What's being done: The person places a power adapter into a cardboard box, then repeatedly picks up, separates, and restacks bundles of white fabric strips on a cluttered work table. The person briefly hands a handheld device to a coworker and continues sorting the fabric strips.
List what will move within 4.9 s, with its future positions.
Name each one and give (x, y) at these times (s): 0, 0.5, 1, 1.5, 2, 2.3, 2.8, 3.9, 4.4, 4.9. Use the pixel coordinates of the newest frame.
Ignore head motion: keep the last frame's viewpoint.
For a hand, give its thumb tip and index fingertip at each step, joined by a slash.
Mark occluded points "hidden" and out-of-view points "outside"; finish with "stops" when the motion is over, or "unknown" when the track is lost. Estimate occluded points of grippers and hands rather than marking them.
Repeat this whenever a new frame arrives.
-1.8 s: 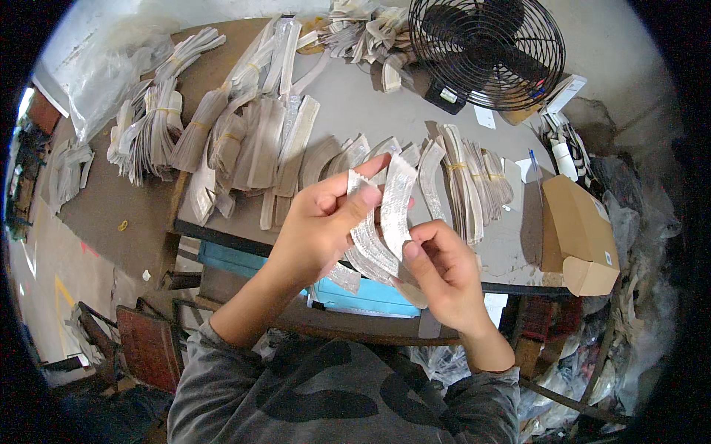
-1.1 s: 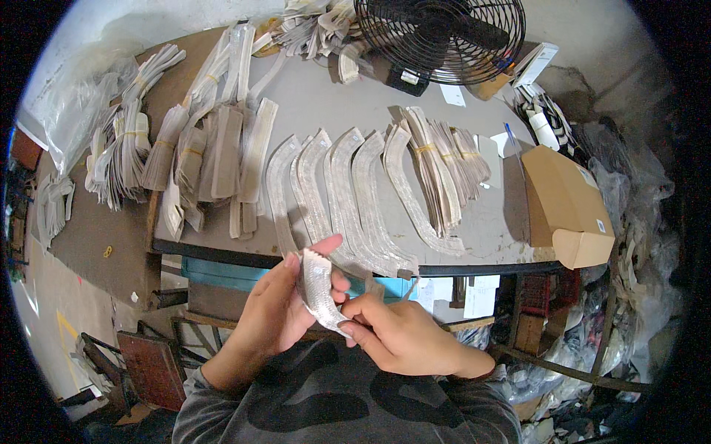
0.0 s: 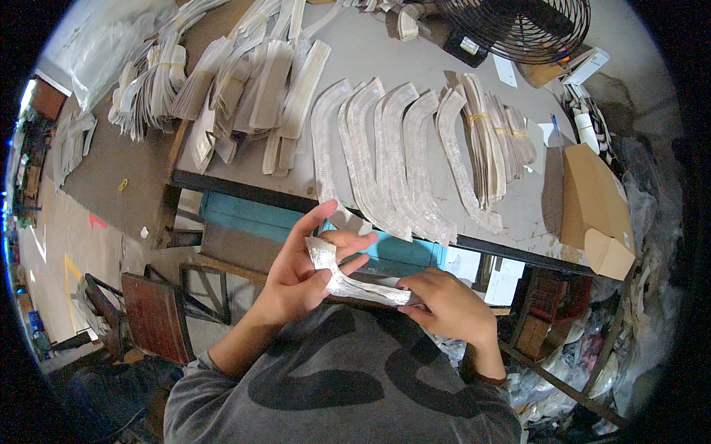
small stack of curved shiny fabric strips: (355, 287) (401, 264) (408, 253) (448, 251) (560, 188) (587, 205) stops
bundle of straight white fabric strips: (482, 139) (482, 139) (482, 139) (482, 139) (482, 139) (482, 139) (482, 139) (482, 139) (505, 122) (454, 78)
yellow rubber band: (477, 117) (477, 117) (477, 117) (477, 117) (477, 117) (477, 117) (477, 117) hidden (502, 108) (461, 65)
left hand: (336, 278)/(325, 199) (387, 267)/(392, 174) (377, 219)/(411, 173) (380, 211)/(397, 153) (371, 189)/(379, 143) (373, 189)/(381, 141) (300, 108)/(297, 72) (342, 67)/(342, 33) (410, 56)/(421, 47) (452, 89)/(457, 62)
right hand: (404, 311)/(402, 287) (385, 285)/(402, 268) (389, 286)/(398, 267) (427, 283)/(445, 252) (540, 195)/(549, 183) (501, 159)/(512, 136) (486, 151)/(497, 119) (475, 113)/(497, 110) (494, 124)/(512, 100) (471, 84)/(490, 59)

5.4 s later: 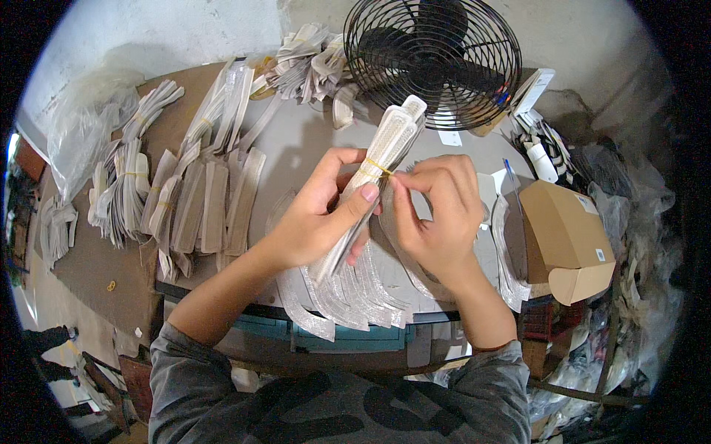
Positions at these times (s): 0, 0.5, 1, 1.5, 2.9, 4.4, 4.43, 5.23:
bundle of straight white fabric strips: (368, 186) (370, 217) (337, 217) (330, 177) (344, 175) (343, 152) (343, 153) (355, 178)
yellow rubber band: (379, 168) (454, 170) (459, 171) (469, 158) (365, 165) hidden hidden (388, 171)
left hand: (374, 192)/(373, 165) (366, 233)/(384, 210) (331, 227)/(351, 194) (324, 193)/(342, 156) (347, 180)/(363, 151) (337, 170)/(339, 135) (341, 172)/(343, 136) (363, 195)/(361, 166)
right hand: (404, 179)/(412, 176) (513, 130)/(523, 138) (527, 131)/(536, 139) (539, 130)/(547, 138) (429, 157)/(432, 152) (403, 181)/(417, 171) (405, 182)/(419, 172) (396, 172)/(405, 168)

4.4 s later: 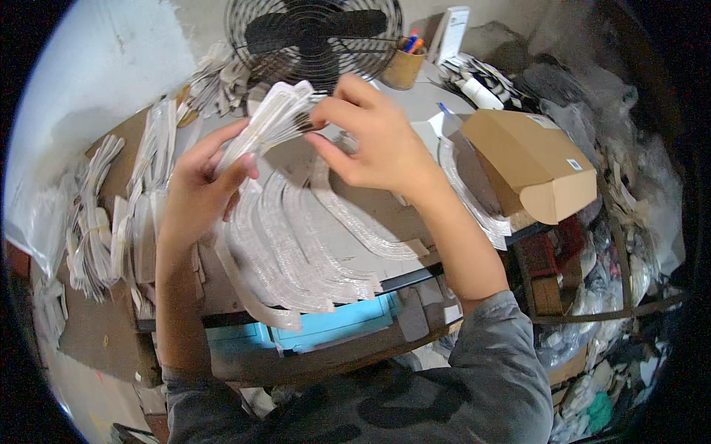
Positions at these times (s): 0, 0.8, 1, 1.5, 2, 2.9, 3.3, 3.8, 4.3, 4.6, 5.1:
bundle of straight white fabric strips: (251, 140) (268, 158) (272, 157) (222, 147) (269, 159) (273, 170) (277, 170) (275, 174) (229, 155) stops
yellow rubber band: hidden (291, 136) (329, 96) (338, 151) hidden hidden hidden hidden hidden hidden hidden
left hand: (253, 157)/(251, 126) (278, 171)/(272, 146) (285, 175)/(280, 146) (224, 141)/(245, 131) (279, 166)/(285, 150) (261, 159)/(293, 145) (259, 191)/(297, 145) (287, 200)/(297, 145) (235, 157)/(241, 106) (224, 152)/(248, 115) (229, 149)/(250, 117)
right hand: (314, 144)/(323, 128) (303, 137)/(306, 128) (334, 100)/(339, 88) (348, 141)/(347, 134) (282, 154)/(287, 151) (282, 144)/(283, 154) (283, 149)/(286, 156) (281, 148)/(286, 158) (282, 174)/(290, 171) (285, 195)/(288, 192) (286, 194)/(289, 193)

